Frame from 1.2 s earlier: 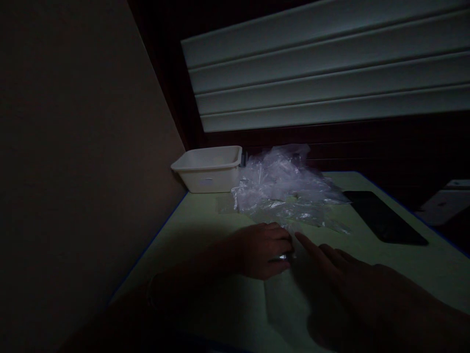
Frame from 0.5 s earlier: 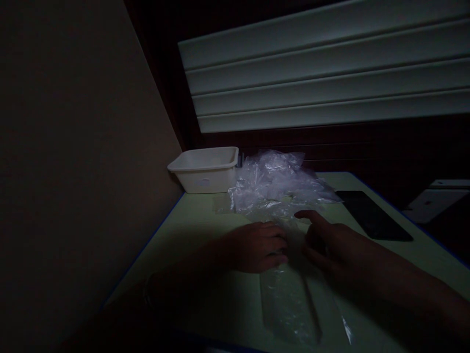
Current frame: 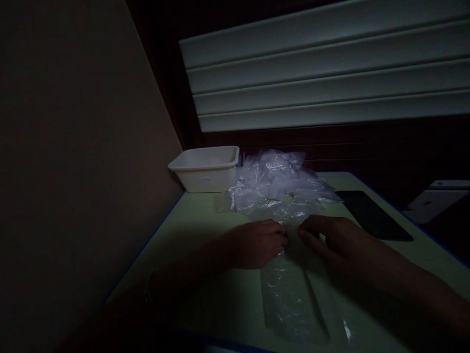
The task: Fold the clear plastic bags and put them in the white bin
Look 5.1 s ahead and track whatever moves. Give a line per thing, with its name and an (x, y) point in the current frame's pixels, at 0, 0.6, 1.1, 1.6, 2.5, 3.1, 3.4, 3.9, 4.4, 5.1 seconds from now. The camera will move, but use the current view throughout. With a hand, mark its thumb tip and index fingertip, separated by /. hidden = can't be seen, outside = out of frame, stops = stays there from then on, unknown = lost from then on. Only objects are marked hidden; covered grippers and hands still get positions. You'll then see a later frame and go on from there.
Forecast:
clear plastic bag: (297, 280) (297, 281) (297, 282) (296, 283) (293, 285) (287, 286) (287, 286) (285, 284) (286, 275) (297, 276)
left hand: (283, 250)/(288, 247) (283, 253)/(285, 253) (276, 237)/(278, 237) (258, 233)/(256, 236) (269, 232)/(268, 234) (276, 230)/(271, 237) (276, 230)/(271, 237) (278, 233)/(273, 235) (278, 227)/(277, 220) (286, 222)/(283, 212)
right hand: (302, 234)/(303, 247) (299, 237)/(307, 251) (302, 237)/(311, 252) (302, 242)/(309, 253) (293, 254)/(291, 257) (291, 278)/(277, 265) (293, 293)/(276, 277) (294, 305)/(274, 281) (293, 221)/(291, 215) (285, 224)/(285, 211)

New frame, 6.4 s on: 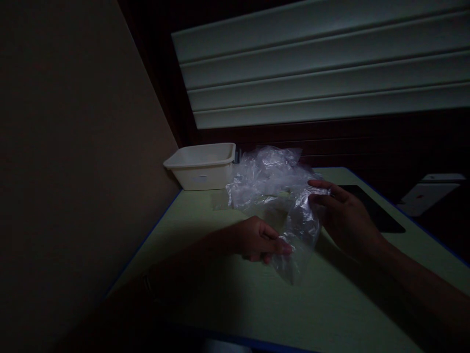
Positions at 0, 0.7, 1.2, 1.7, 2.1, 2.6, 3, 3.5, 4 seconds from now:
clear plastic bag: (301, 233) (306, 224) (303, 227) (302, 226) (303, 226) (303, 233) (296, 247) (296, 242) (290, 234)
left hand: (291, 252)/(288, 257) (286, 263)/(285, 254) (289, 246)/(281, 239) (283, 249)/(283, 250) (281, 258)/(281, 255) (281, 231)/(279, 233) (290, 230)/(285, 236) (288, 236)/(284, 242) (284, 228)/(281, 233)
right hand: (308, 195)/(311, 182) (315, 191)/(320, 177) (314, 191)/(318, 178) (313, 194)/(317, 178) (311, 191)/(316, 179) (309, 196)/(311, 180) (296, 204)/(297, 191) (297, 201)/(299, 188) (304, 193)/(304, 188)

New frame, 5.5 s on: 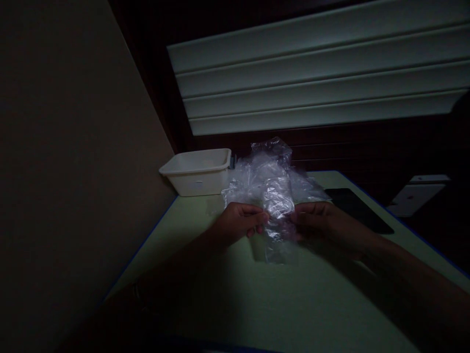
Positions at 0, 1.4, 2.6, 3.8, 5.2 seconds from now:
clear plastic bag: (278, 214) (282, 233) (278, 212) (282, 219) (279, 222)
left hand: (270, 216)/(269, 221) (265, 214)/(267, 214) (275, 220)/(274, 229) (279, 224)/(279, 233) (267, 210)/(267, 215)
right hand: (289, 217)/(290, 223) (291, 215)/(286, 215) (292, 202)/(285, 192) (294, 203)/(294, 206) (290, 207)/(289, 209)

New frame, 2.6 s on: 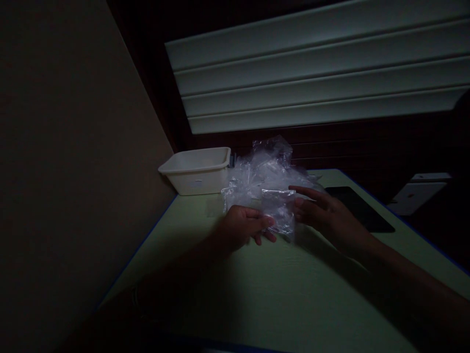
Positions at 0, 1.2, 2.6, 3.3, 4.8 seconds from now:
clear plastic bag: (278, 212) (283, 218) (279, 222) (284, 223) (285, 226)
left hand: (276, 220)/(275, 228) (279, 223)/(280, 233) (267, 209)/(268, 214) (268, 210)/(269, 211) (268, 213)/(269, 205)
right hand: (292, 202)/(285, 191) (294, 202)/(295, 205) (291, 206)/(290, 208) (293, 205)/(294, 208) (294, 209)/(294, 208)

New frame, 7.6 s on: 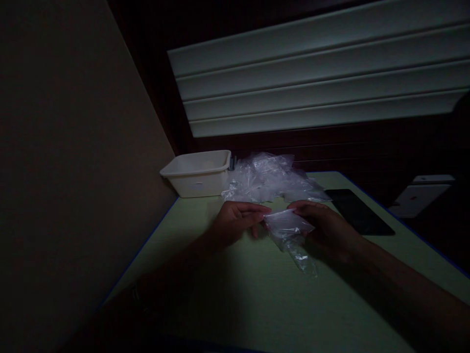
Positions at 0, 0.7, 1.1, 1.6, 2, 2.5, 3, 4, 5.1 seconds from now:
clear plastic bag: (286, 224) (276, 221) (277, 219) (277, 221) (277, 218) stops
left hand: (265, 216)/(270, 212) (264, 214)/(264, 204) (264, 212)/(261, 199) (267, 215)/(269, 223) (269, 216)/(270, 218) (266, 211)/(268, 214) (268, 214)/(271, 212) (270, 217)/(271, 220) (268, 215)/(268, 219)
right hand: (293, 208)/(291, 210) (286, 213)/(283, 213) (287, 212)/(289, 222) (287, 210)/(293, 224) (287, 211)/(293, 224) (286, 214)/(281, 208) (289, 212)/(285, 211) (287, 214)/(281, 206) (285, 216)/(279, 213)

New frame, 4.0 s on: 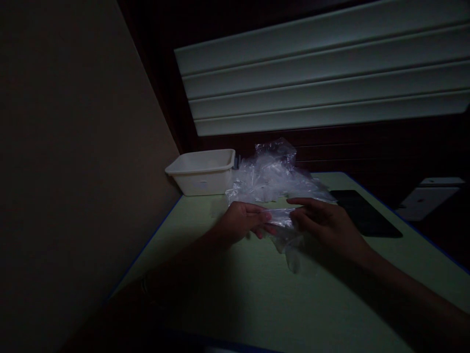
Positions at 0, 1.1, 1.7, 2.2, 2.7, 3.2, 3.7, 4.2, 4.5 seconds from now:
left hand: (275, 216)/(275, 219) (273, 214)/(272, 219) (274, 216)/(274, 214) (279, 223)/(280, 225) (275, 219)/(275, 219) (274, 220)/(273, 218) (270, 216)/(268, 218) (270, 215)/(268, 218) (269, 212)/(264, 211)
right hand: (292, 214)/(285, 206) (289, 216)/(283, 213) (292, 215)/(286, 210) (295, 220)/(286, 222) (286, 218)/(282, 218) (288, 217)/(284, 218) (288, 216)/(287, 218) (289, 214)/(289, 218) (289, 213)/(291, 218)

